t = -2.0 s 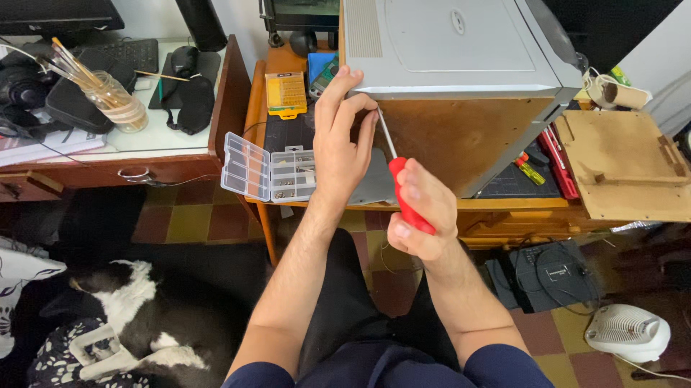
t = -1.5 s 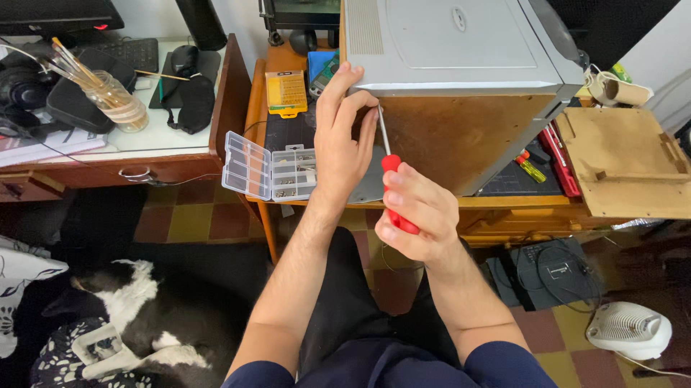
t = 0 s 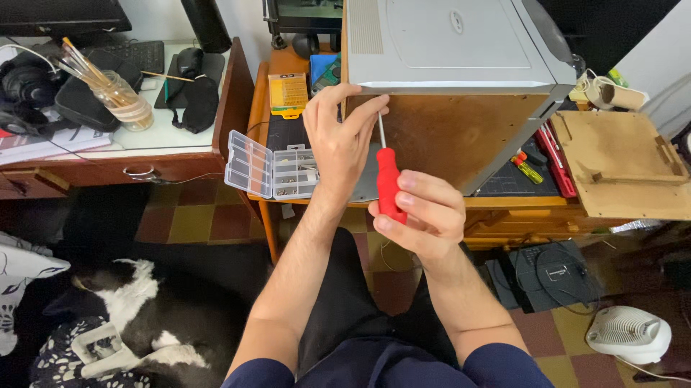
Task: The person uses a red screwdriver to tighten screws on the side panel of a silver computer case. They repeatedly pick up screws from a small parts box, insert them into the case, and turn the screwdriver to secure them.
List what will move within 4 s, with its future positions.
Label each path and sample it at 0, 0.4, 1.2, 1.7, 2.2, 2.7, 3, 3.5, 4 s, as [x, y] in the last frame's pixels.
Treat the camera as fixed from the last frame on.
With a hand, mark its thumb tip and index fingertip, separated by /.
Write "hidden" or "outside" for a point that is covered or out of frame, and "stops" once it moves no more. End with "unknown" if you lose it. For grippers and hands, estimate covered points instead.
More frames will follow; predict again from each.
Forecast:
left hand: [384, 104]/[388, 98] [376, 103]/[386, 97] [379, 102]/[383, 98] [376, 100]/[383, 97] [375, 98]/[380, 98] [367, 100]/[386, 95] [370, 101]/[384, 98] stops
right hand: [374, 204]/[373, 226] [374, 205]/[374, 220] [387, 210]/[388, 218] [378, 214]/[382, 227] [375, 214]/[372, 228] [386, 205]/[381, 225] [375, 208]/[377, 234] [373, 198]/[371, 230] [378, 201]/[377, 233]

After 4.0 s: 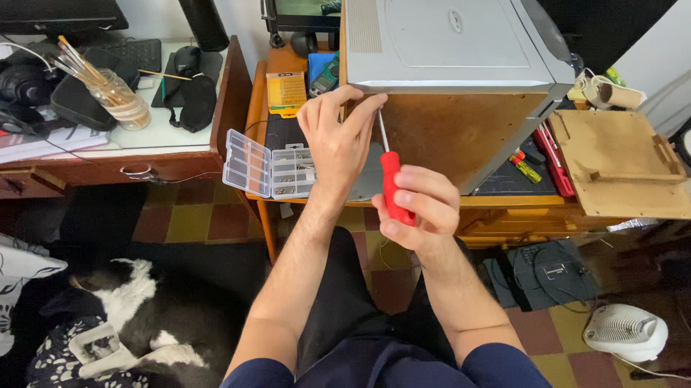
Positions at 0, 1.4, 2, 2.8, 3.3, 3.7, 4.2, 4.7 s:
red-handled screwdriver: [391, 164] [398, 161] [408, 172] [430, 170] stops
left hand: [375, 99]/[386, 96] [373, 100]/[380, 90] [375, 98]/[380, 100] [383, 93]/[367, 102] [371, 103]/[379, 100] stops
right hand: [378, 200]/[378, 232] [397, 206]/[400, 217] [413, 211]/[426, 240] [432, 203]/[447, 217] stops

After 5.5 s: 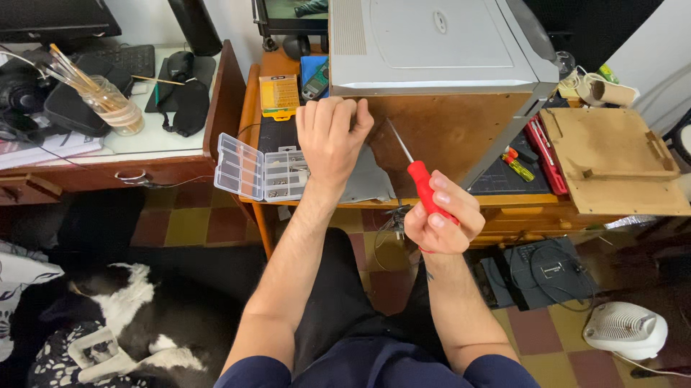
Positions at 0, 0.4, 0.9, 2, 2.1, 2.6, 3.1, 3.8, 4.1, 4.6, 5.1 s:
red-handled screwdriver: [418, 172] [421, 175] [457, 194] [510, 168] stops
small metal screw: hidden [354, 141] hidden hidden hidden [460, 219] [405, 205] [282, 188] [276, 174] hidden hidden
left hand: [359, 100]/[354, 113] [353, 136]/[348, 141] [410, 196]/[414, 190] [454, 227]/[451, 224] [451, 226]/[450, 222] [449, 225]/[451, 218] [376, 225]/[376, 242] [347, 261]/[345, 257] [343, 257]/[343, 257] [343, 258]/[343, 256] [341, 254]/[338, 246]
right hand: [421, 205]/[438, 220] [424, 213]/[448, 229] [465, 232]/[503, 239] [509, 180]/[522, 186] [515, 181]/[525, 184] [467, 219]/[467, 217] [413, 210]/[409, 211] [285, 184]/[286, 183] [279, 173]/[277, 172] [279, 176]/[272, 173] [289, 217]/[282, 216]

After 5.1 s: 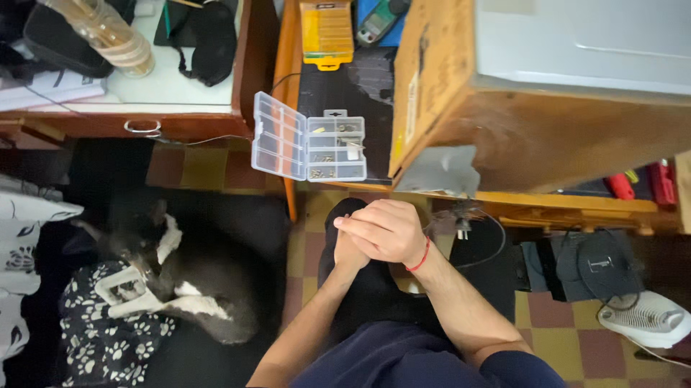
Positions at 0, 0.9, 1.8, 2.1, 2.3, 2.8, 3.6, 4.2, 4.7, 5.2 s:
red-handled screwdriver: [618, 183] [618, 183] [620, 168] [669, 206] [660, 234] [625, 240] [668, 247] [677, 247] [656, 247] [661, 243]
left hand: [377, 233]/[373, 221] [384, 229]/[386, 226] [402, 234]/[394, 233] [401, 233]/[395, 232] [406, 243]/[401, 243] [498, 256]/[504, 252] [632, 135]/outside [632, 140]/outside [631, 137]/outside [658, 141]/outside
right hand: [348, 227]/[337, 224] [548, 239]/[542, 236] [607, 186]/[626, 183] [681, 236]/[676, 229] [670, 270]/[662, 257] [616, 276]/[627, 272] [612, 269]/[665, 289] [637, 277]/[651, 298] [601, 273]/[644, 275] [630, 286]/[636, 292]

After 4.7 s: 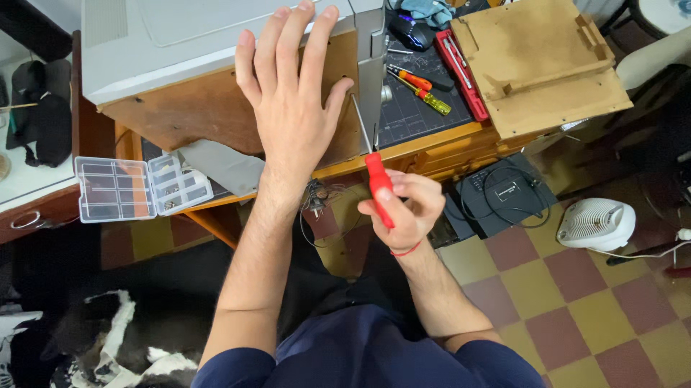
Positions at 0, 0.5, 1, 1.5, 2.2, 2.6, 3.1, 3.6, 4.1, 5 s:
left hand: [345, 80]/[328, 15] [326, 79]/[319, 40] [367, 130]/[378, 139] [369, 125]/[378, 134] [362, 126]/[377, 120] [363, 126]/[375, 130] [365, 123]/[376, 126] [365, 122]/[375, 128] [367, 127]/[377, 109] [365, 121]/[377, 109]
right hand: [363, 201]/[380, 189] [392, 202]/[391, 206] [360, 208]/[368, 218] [370, 214]/[393, 205] [366, 198]/[385, 191] [376, 198]/[375, 208] [380, 199]/[380, 212] [375, 201]/[373, 207] [386, 200]/[372, 205] [372, 196]/[402, 189]

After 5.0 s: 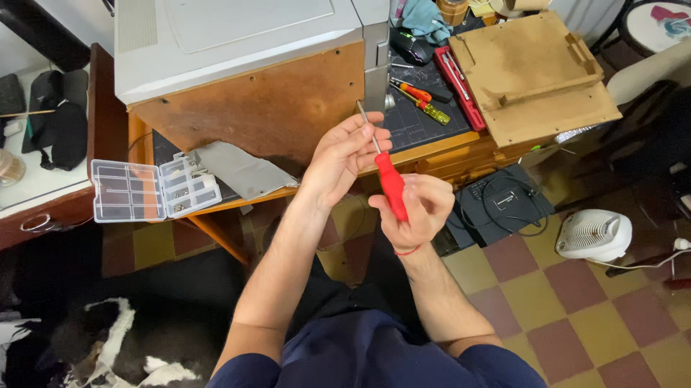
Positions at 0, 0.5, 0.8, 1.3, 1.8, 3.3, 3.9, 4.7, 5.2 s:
red-handled screwdriver: [384, 163] [387, 158] [389, 156] [383, 160] [385, 159] [389, 158] [384, 159] [400, 163] [395, 157]
left hand: [370, 127]/[381, 117] [345, 113]/[369, 102] stops
right hand: [377, 196]/[406, 187] [380, 197]/[402, 187] [389, 192]/[397, 182] [375, 189]/[399, 189] [376, 193]/[393, 191] [375, 190]/[399, 190] [380, 196]/[397, 187] [400, 189]/[412, 200] [395, 179]/[407, 190]

